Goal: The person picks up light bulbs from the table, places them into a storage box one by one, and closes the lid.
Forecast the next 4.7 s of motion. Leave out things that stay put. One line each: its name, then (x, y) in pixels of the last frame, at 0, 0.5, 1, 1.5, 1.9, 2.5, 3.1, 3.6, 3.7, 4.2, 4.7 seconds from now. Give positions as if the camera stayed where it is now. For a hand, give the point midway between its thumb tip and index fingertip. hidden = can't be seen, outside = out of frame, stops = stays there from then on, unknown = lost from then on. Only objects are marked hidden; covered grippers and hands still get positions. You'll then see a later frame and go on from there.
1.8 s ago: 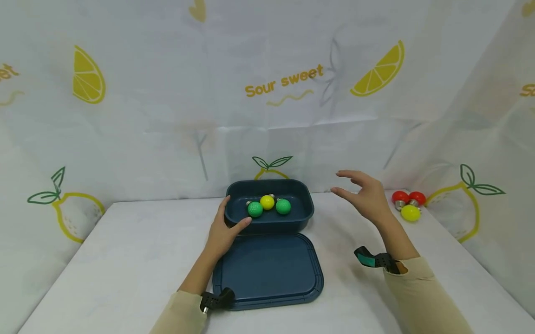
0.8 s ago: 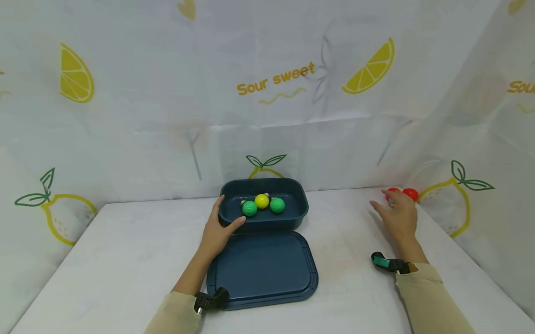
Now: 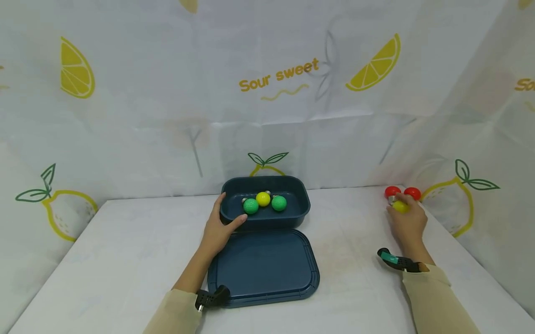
yellow light bulb: (400, 206) (392, 206) (386, 206) (379, 207) (376, 201) (347, 178) (302, 180) (293, 192) (293, 193) (293, 197) (293, 198)
right hand: (403, 200) (399, 202) (391, 204) (383, 204) (381, 198) (349, 177) (305, 179) (295, 194) (295, 195) stops

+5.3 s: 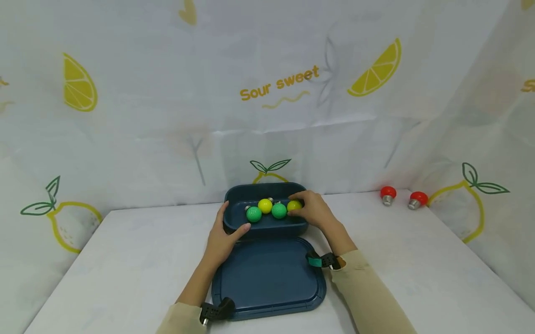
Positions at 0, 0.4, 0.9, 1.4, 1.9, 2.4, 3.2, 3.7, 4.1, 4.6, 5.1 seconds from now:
red light bulb: (388, 194) (388, 194) (388, 194) (388, 194) (388, 194) (381, 193) (369, 199) (357, 208) (353, 208) (328, 193) (302, 183)
right hand: (295, 206) (295, 208) (311, 191) (357, 186) (388, 188) (385, 191) (372, 199) (362, 207) (356, 206) (334, 189) (307, 180)

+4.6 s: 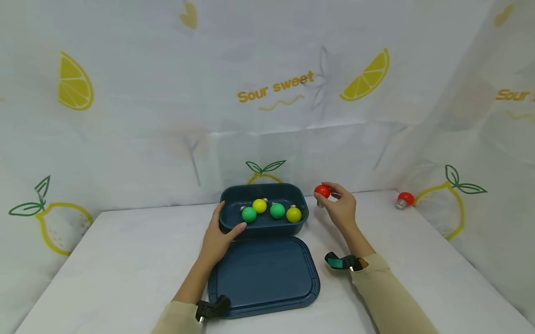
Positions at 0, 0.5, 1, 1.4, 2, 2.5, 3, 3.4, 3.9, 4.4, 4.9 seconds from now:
red light bulb: (322, 193) (297, 184) (289, 192) (287, 198) stops
red light bulb: (405, 199) (405, 199) (405, 199) (405, 199) (405, 199) (405, 199) (405, 199) (405, 199) (405, 197) (405, 195) (393, 197)
right hand: (327, 190) (302, 180) (293, 191) (290, 198) (289, 202) (287, 202) (305, 188) (340, 181) (388, 183) (401, 191) (394, 193)

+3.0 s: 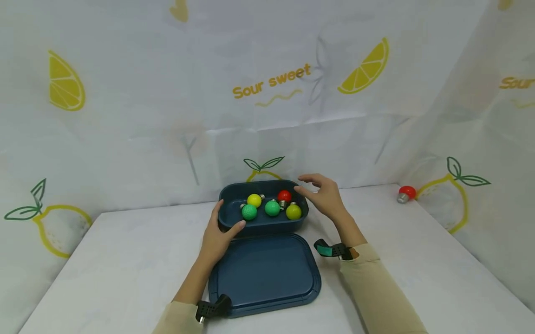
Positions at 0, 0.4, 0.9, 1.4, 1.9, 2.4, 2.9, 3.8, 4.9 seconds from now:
red light bulb: (406, 194) (406, 194) (406, 192) (406, 190) (394, 192) (381, 194) (379, 200) (346, 188) (308, 177)
right hand: (304, 185) (340, 176) (389, 177) (402, 186) (395, 188) (384, 193) (385, 196) (351, 183) (312, 173)

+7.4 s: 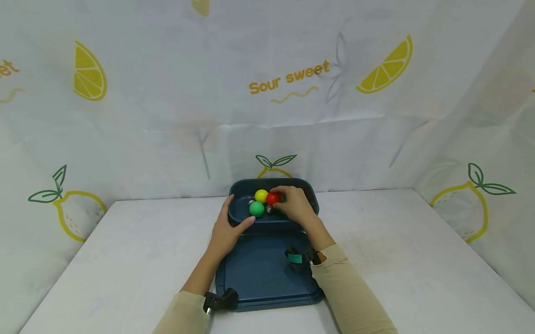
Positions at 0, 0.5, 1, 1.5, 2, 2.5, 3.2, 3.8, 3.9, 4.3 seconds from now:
dark blue box lid: (270, 270) (270, 270) (270, 270) (270, 270) (273, 269) (280, 255) (277, 220) (274, 194) (274, 190) (273, 187)
right hand: (277, 199) (301, 185) (332, 222) (325, 263) (325, 266) (341, 247) (336, 205) (335, 183) (334, 184) (324, 184)

